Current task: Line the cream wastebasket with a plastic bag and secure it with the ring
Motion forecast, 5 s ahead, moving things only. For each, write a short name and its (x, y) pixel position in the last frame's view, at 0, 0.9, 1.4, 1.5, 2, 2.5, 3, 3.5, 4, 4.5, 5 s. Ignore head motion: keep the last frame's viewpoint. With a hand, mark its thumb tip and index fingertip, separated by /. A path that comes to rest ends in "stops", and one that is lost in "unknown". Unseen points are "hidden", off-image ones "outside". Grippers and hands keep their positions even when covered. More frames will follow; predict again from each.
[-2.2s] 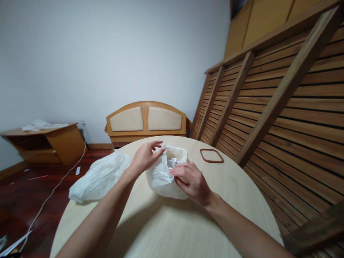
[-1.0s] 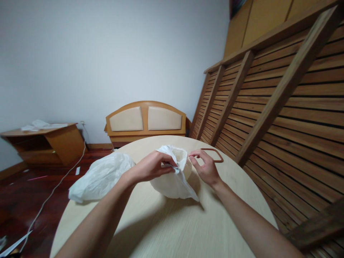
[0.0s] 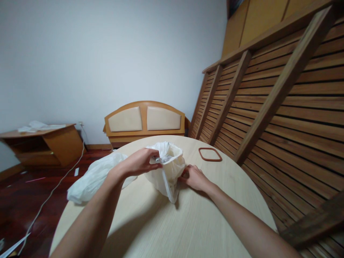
white plastic bag: (168, 171) (172, 164) (173, 160) (172, 160) (170, 164) (168, 166) (168, 167) (170, 166) (170, 156) (172, 159) (177, 156)
left hand: (163, 165)/(158, 164) (163, 163)/(157, 163) (165, 160)/(163, 159) (164, 158)/(162, 158) (161, 160)/(160, 150) (155, 173)/(162, 155) (157, 161)/(158, 153) (149, 150)/(153, 150) (141, 147)/(144, 151) (158, 151)/(161, 154) (161, 168)/(163, 157)
right hand: (178, 178)/(181, 177) (191, 158)/(194, 161) (189, 158)/(192, 158) (186, 162)/(188, 162) (181, 164)/(182, 161) (181, 162)/(180, 160) (188, 155)/(188, 155) (200, 151)/(201, 150) (214, 131)/(213, 128) (204, 134)/(199, 133) (214, 134)/(212, 131)

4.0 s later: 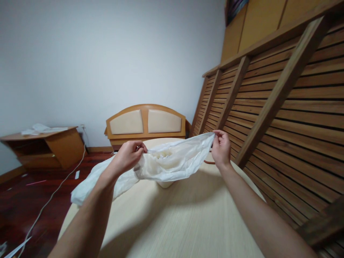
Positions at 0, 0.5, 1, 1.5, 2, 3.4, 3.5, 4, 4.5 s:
white plastic bag: (172, 159) (174, 162) (178, 159) (178, 159) (180, 158) (180, 161) stops
left hand: (144, 150)/(147, 154) (161, 154)/(164, 157) (163, 171)/(165, 160) (168, 194)/(162, 185) (161, 166)/(162, 165) (170, 160)/(170, 154) (171, 160)/(171, 157) (176, 160)/(173, 159) (172, 153)/(170, 155)
right hand: (215, 134)/(213, 132) (204, 137)/(200, 136) (214, 137)/(212, 134) (212, 138)/(211, 137) (209, 132)/(205, 130) (178, 145)/(177, 146) stops

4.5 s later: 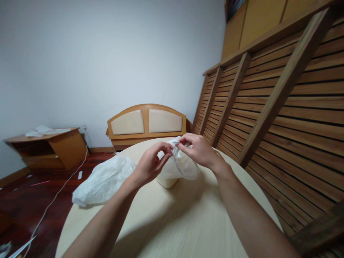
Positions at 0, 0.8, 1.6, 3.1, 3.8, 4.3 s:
white plastic bag: (178, 161) (165, 148) (171, 148) (168, 155) (172, 153) (181, 148)
left hand: (172, 153)/(170, 155) (127, 131)/(124, 131) (148, 151)/(148, 150) (155, 148)/(156, 148) (181, 167)/(182, 162) (166, 157)/(164, 143)
right hand: (178, 144)/(177, 146) (205, 132)/(206, 131) (209, 141)/(207, 139) (184, 153)/(183, 154) (179, 144)/(180, 146) (198, 135)/(195, 128)

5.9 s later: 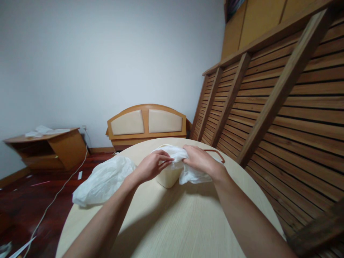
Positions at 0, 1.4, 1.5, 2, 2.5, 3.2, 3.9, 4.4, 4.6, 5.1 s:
white plastic bag: (183, 163) (180, 164) (179, 161) (179, 147) (195, 135) (190, 160) (184, 178) (194, 202) (199, 212) (194, 212)
cream wastebasket: (168, 173) (165, 172) (167, 172) (168, 171) (167, 163) (159, 155) stops
left hand: (173, 163)/(176, 161) (162, 159)/(157, 153) (163, 160)/(159, 155) (163, 162)/(160, 157) (163, 159)/(158, 159) (154, 151)/(153, 150) (164, 157)/(165, 156) (173, 183)/(173, 175) (178, 194)/(173, 179) (164, 174)/(164, 173)
right hand: (182, 161)/(180, 154) (179, 151)/(174, 148) (180, 147)/(174, 144) (189, 132)/(188, 129) (209, 117)/(213, 116) (192, 139)/(188, 136) (190, 159)/(180, 157) (188, 179)/(188, 175) (187, 195)/(184, 176) (182, 190)/(175, 176)

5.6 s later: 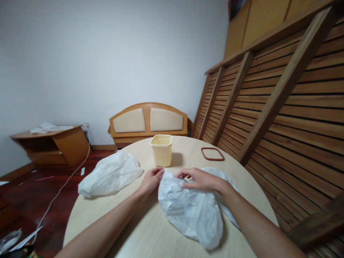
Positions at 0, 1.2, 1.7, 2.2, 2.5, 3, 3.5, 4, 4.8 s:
white plastic bag: (192, 205) (173, 180) (171, 189) (175, 188) (172, 178) (174, 177) (178, 184) (173, 195) (175, 202)
left hand: (167, 170)/(166, 170) (144, 147)/(143, 148) (152, 161)/(147, 159) (149, 163)/(148, 166) (146, 159)/(145, 162) (143, 162)/(144, 157) (150, 161)/(148, 153) (154, 159)/(153, 152) (157, 184)/(164, 169)
right hand: (182, 187)/(176, 180) (188, 160)/(189, 165) (182, 196)/(178, 183) (193, 206)/(193, 209) (190, 206)/(180, 197) (188, 202)/(186, 203) (177, 234)/(166, 219) (171, 197)/(166, 170) (180, 201)/(171, 173)

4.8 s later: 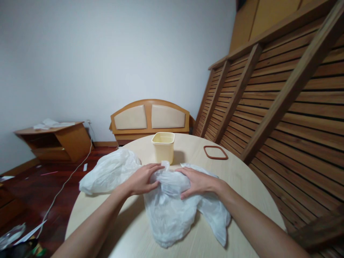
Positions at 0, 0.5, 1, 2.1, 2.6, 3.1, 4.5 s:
white plastic bag: (177, 202) (179, 200) (178, 192) (179, 190) (176, 188) (170, 191) (175, 187)
left hand: (159, 183)/(166, 168) (169, 204)/(175, 173) (167, 214)/(175, 172) (181, 207)/(183, 180) (171, 205)/(182, 185) (164, 171)/(161, 162) (162, 203)/(175, 173)
right hand: (182, 201)/(173, 172) (190, 215)/(175, 170) (193, 189)/(178, 184) (195, 193)/(182, 186) (211, 174)/(203, 179) (189, 204)/(177, 175) (183, 200)/(168, 174)

